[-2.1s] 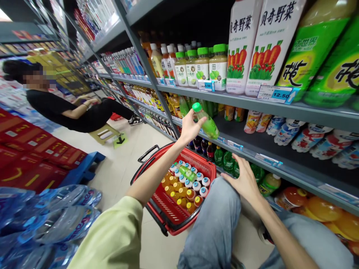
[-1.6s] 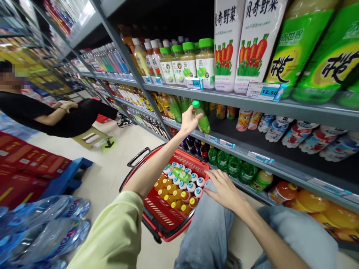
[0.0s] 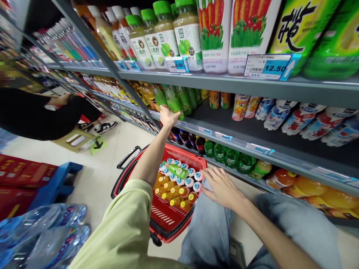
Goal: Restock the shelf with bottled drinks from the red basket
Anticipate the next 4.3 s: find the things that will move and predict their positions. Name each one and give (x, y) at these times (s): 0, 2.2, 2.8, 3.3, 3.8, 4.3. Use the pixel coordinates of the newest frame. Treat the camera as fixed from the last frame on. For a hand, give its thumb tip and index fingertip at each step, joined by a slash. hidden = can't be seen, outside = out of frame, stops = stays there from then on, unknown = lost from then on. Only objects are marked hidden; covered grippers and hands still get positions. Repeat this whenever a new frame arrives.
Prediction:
green apple drink bottle: (177, 171) hidden (176, 164) (173, 149) (263, 190) (273, 173)
right hand: (201, 188)/(199, 172) (196, 186)/(200, 174) (196, 185)/(200, 174) (199, 176)/(205, 154) (281, 149)/(263, 148) (321, 139)/(315, 144)

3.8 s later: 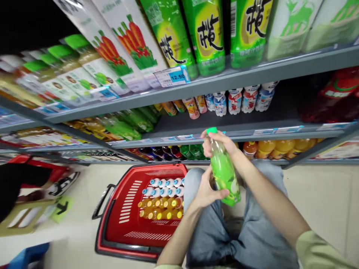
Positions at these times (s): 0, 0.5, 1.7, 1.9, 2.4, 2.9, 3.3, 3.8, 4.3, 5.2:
green apple drink bottle: (223, 168) (234, 149) (229, 155) (228, 152) (217, 152) (219, 154) (217, 156) (197, 142) (188, 123) (191, 119)
left hand: (228, 190)/(222, 164) (232, 177)/(216, 162) (226, 178)/(227, 176) (227, 177)/(219, 166) (225, 170)/(211, 160) (213, 159)/(204, 138) (209, 147)/(206, 142) (186, 134)/(181, 129) (180, 120)/(173, 114) (187, 103)/(180, 104)
right hand: (208, 135)/(203, 138) (232, 116)/(237, 119) (221, 125)/(221, 122) (218, 133)/(215, 121) (205, 157)/(206, 147) (207, 158)/(204, 152) (205, 163)/(201, 151) (217, 175)/(215, 161) stops

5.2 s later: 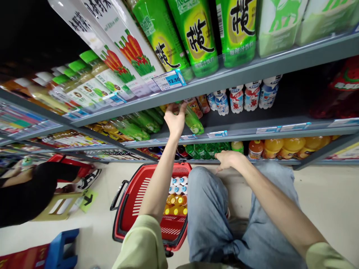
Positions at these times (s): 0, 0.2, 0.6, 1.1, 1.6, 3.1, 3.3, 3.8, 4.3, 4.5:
green apple drink bottle: (191, 119) (191, 117) (190, 117) (167, 123) (143, 128) (139, 130) stops
left hand: (187, 104)/(181, 105) (197, 121)/(181, 114) (199, 129)/(185, 122) (177, 131)/(163, 128) (154, 137)/(141, 136) (174, 196)/(175, 190) (186, 215)/(187, 206) (194, 217)/(195, 211) (188, 222)/(192, 211) (184, 222)/(187, 206)

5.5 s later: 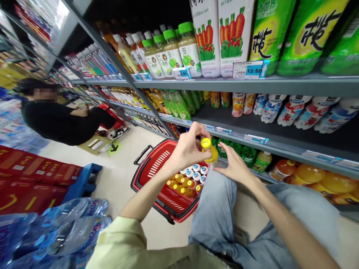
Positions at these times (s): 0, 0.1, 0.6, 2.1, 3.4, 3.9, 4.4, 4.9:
yellow Schweppes bottle: (210, 150) (215, 148) (242, 136) (248, 146) (223, 143) (209, 114) (213, 108) (215, 108)
left hand: (207, 151)/(203, 136) (213, 150)/(209, 133) (237, 124)/(248, 124) unknown
right hand: (215, 167)/(219, 142) (212, 167)/(218, 142) (232, 155)/(239, 143) (258, 143)/(231, 146) (230, 153)/(233, 136) (226, 153)/(235, 134) (225, 154)/(231, 136) (225, 154)/(229, 139)

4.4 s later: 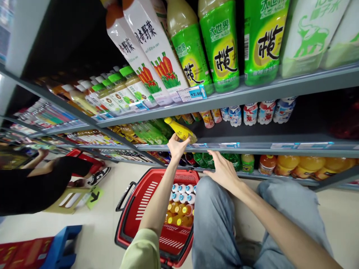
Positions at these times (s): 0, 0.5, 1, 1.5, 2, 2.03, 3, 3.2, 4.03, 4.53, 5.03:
yellow Schweppes bottle: (182, 131) (185, 129) (186, 130) (181, 127) (177, 125) (177, 125) (176, 125) (176, 125) (174, 120) stops
left hand: (190, 137)/(185, 134) (192, 138)/(178, 128) (192, 143)/(188, 128) (185, 136)/(180, 124) (181, 131)/(175, 118) (181, 131)/(174, 118) (178, 126)/(174, 118) (178, 127)/(174, 118) (150, 198)/(147, 197) (183, 212)/(184, 207) (188, 223)/(187, 217)
right hand: (206, 171)/(207, 151) (207, 171)/(207, 155) (209, 172)/(208, 156) (208, 174)/(206, 158) (199, 209)/(195, 189) (199, 211)/(195, 191) (195, 211)/(194, 190) (195, 210)/(194, 190) (194, 204)/(194, 190) (195, 201)/(197, 191) (196, 200)/(197, 190)

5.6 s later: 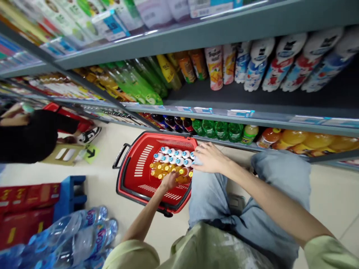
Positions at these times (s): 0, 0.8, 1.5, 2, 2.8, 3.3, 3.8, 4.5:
yellow Schweppes bottle: (173, 177) (168, 170) (186, 140) (218, 106) (227, 104) (236, 105) (247, 120) (250, 121)
left hand: (178, 182)/(178, 177) (164, 169)/(170, 168) (185, 140)/(195, 142) (220, 124)/(211, 111) (215, 130)/(209, 119) (231, 139)/(215, 128) (232, 144)/(222, 136) (222, 140)/(221, 135)
right hand: (192, 167)/(194, 156) (192, 167)/(194, 154) (190, 154)/(190, 133) (213, 129)/(219, 121) (212, 126)/(219, 115) (238, 105)/(230, 105) (276, 88)/(248, 99) (278, 89)/(256, 92)

